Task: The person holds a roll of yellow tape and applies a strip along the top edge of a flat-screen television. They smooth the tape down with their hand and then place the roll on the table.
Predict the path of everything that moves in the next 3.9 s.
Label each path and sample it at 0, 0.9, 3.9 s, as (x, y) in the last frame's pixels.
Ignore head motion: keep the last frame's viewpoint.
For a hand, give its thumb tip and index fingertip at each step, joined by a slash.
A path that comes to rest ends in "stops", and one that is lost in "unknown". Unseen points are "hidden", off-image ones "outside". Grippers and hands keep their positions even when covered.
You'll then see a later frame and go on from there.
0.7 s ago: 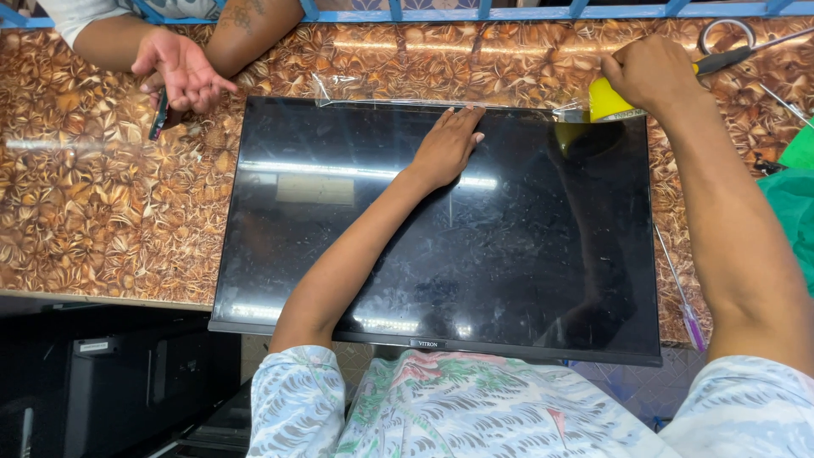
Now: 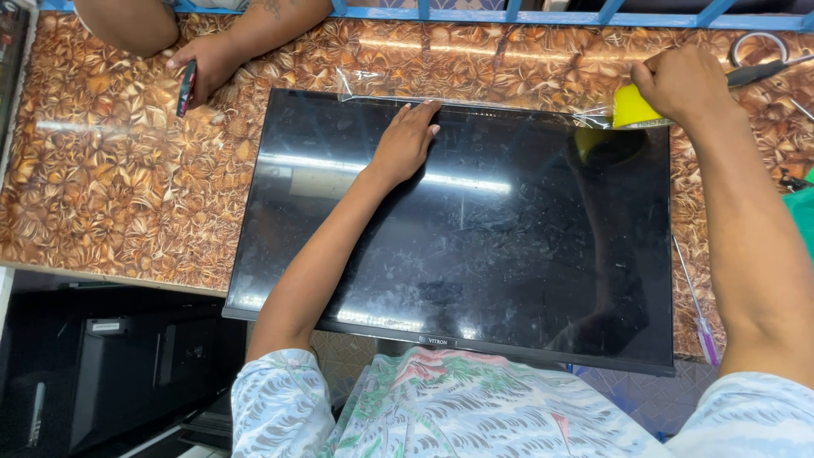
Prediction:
left hand: (435, 126)/(440, 103) (646, 128)/(656, 49) unknown
right hand: (632, 62)/(659, 85) (664, 45)/(658, 52) unknown

